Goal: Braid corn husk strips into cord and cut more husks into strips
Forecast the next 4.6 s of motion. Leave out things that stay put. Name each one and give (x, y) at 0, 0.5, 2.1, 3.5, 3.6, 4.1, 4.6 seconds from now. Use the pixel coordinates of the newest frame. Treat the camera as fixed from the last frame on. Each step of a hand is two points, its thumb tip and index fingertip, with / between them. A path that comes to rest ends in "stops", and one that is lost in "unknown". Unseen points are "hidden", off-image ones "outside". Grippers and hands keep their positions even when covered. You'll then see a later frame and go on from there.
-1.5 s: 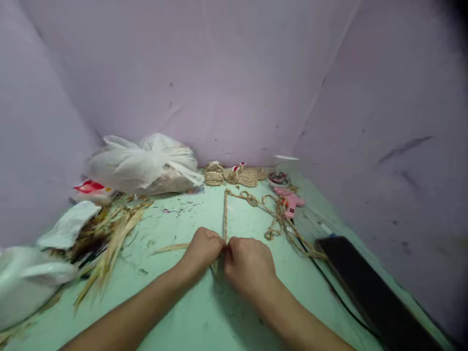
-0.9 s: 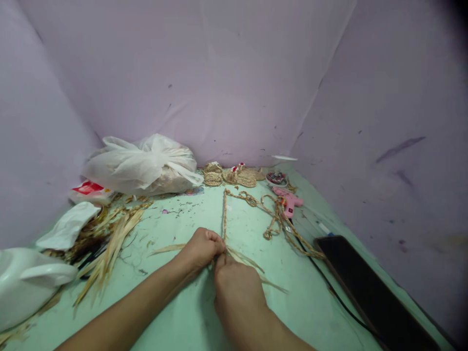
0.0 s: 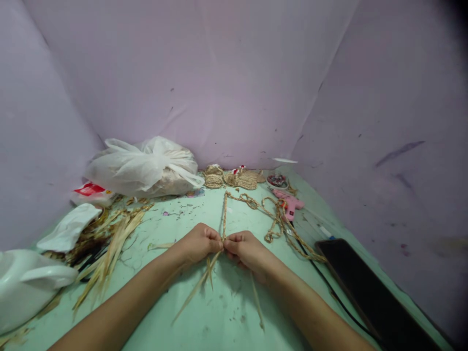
left hand: (224, 248)/(217, 253) (214, 256)/(217, 263) (224, 255)/(217, 258) unknown
right hand: (225, 248)/(229, 256) (224, 247)/(220, 254) (226, 275)/(221, 268) (222, 254)/(217, 253) (223, 255)/(220, 255) (220, 254)/(225, 261) (232, 261)/(226, 260)

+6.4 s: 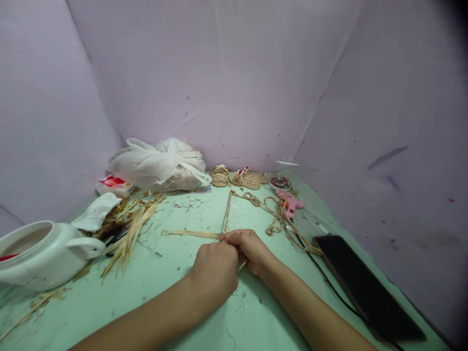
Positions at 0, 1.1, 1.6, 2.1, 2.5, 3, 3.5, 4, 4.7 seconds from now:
short corn husk strip: (192, 233) (192, 233) (192, 233) (212, 236) (211, 235) (216, 246) (224, 244) (213, 273) hidden
left hand: (231, 262)/(233, 263) (223, 246)/(223, 248) (226, 241)/(226, 244) (209, 232)/(210, 239) (209, 234)/(211, 237) (217, 245)/(218, 247) (223, 244)/(223, 250) (228, 246)/(228, 250) (235, 245)/(232, 244)
right hand: (226, 242)/(222, 240) (228, 262)/(223, 255) (231, 234)/(229, 242) (227, 239)/(228, 249) (228, 240)/(231, 250) (227, 239)/(231, 250) (229, 240)/(231, 250) (229, 242)/(228, 250) (230, 239)/(232, 247)

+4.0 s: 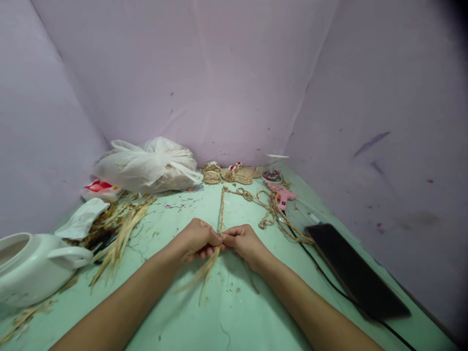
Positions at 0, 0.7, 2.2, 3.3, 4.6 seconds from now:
right hand: (222, 240)/(221, 248) (221, 237)/(224, 245) (219, 255)/(220, 257) (228, 242)/(225, 252) (227, 236)/(226, 247)

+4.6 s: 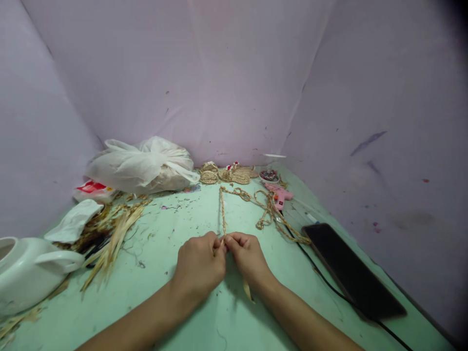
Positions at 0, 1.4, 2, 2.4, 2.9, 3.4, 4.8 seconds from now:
left hand: (220, 244)/(219, 252) (219, 249)/(221, 256) (225, 246)/(221, 251) (224, 248)/(214, 254) (220, 272)/(227, 260) (224, 245)/(224, 255) (227, 249)/(217, 257)
right hand: (224, 237)/(222, 249) (232, 247)/(231, 254) (234, 230)/(229, 238) (220, 243)/(224, 255) (219, 243)/(218, 246) (218, 246)/(220, 254) (221, 241)/(222, 249)

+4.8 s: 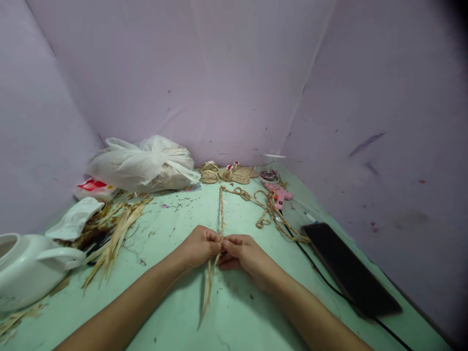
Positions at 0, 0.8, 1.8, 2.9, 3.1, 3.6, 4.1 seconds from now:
left hand: (227, 247)/(218, 254) (221, 251)/(214, 254) (230, 276)/(229, 280) (216, 250)/(220, 243) (224, 251)/(228, 256) (220, 250)/(214, 256) (218, 256)/(215, 258)
right hand: (222, 239)/(222, 247) (230, 239)/(226, 233) (225, 249)/(226, 249) (223, 246)/(225, 248) (221, 244)/(226, 249) (225, 248)/(223, 252) (229, 258)/(228, 264)

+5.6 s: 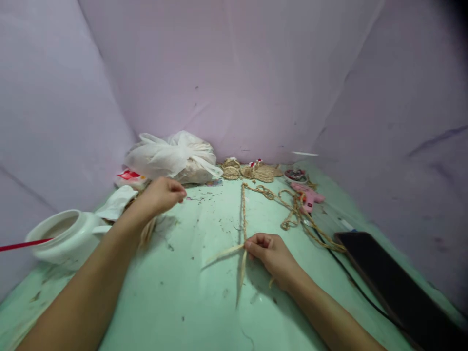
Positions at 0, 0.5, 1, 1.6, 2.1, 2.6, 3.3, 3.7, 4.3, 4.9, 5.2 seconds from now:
long corn husk strip: hidden (145, 234) (166, 214) (205, 272) (204, 283) (232, 286) (301, 303) (277, 298) (270, 279) (309, 295) (289, 281)
left hand: (186, 198)/(185, 201) (162, 203)/(162, 202) (189, 196)/(189, 198) (226, 247)/(225, 254) (237, 243)/(232, 249) (242, 247)/(237, 253) (254, 247)/(247, 252) (247, 247)/(241, 247) (242, 248)/(240, 252) (249, 248)/(248, 250) (251, 247)/(248, 250)
right hand: (242, 244)/(245, 251) (241, 244)/(245, 251) (242, 244)/(245, 250) (244, 243)/(247, 249) (244, 243)/(246, 249) (243, 243)/(245, 248) (245, 241)/(249, 245) (245, 242)/(247, 246) (250, 248)/(248, 252) (248, 267)/(243, 267) (258, 229)/(256, 239)

